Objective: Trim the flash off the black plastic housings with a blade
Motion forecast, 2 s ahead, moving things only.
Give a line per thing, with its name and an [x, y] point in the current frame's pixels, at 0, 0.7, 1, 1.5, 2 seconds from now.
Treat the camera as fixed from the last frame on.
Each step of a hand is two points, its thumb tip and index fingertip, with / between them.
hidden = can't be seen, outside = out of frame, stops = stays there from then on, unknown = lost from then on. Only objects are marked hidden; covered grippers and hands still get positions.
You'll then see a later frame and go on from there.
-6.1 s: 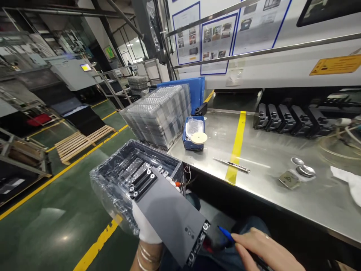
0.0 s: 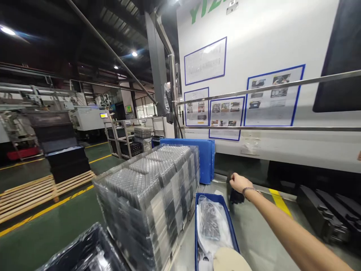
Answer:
black plastic housing: [235, 191] outside hidden hidden hidden

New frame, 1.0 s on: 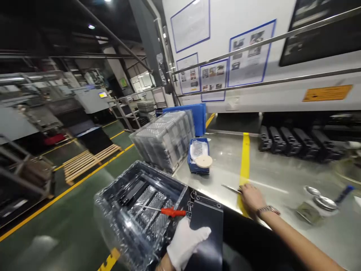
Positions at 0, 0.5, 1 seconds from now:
black plastic housing: [205, 233] [201, 232] [198, 234]
slim trimming knife: [239, 193] [245, 233] [242, 236]
left hand: [207, 228]/[203, 223] [190, 202]/[204, 210] [186, 207]/[200, 210]
right hand: [228, 188]/[231, 186] [255, 244]/[246, 233] [256, 248]/[244, 235]

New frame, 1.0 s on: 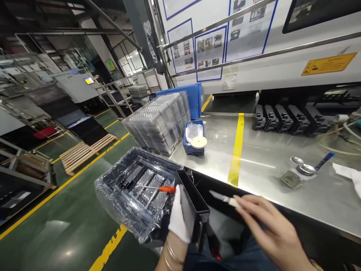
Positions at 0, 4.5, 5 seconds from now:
slim trimming knife: [231, 202] [211, 208] [212, 201]
right hand: [243, 211]/[233, 201] [223, 215]/[212, 207] [222, 210]/[212, 203]

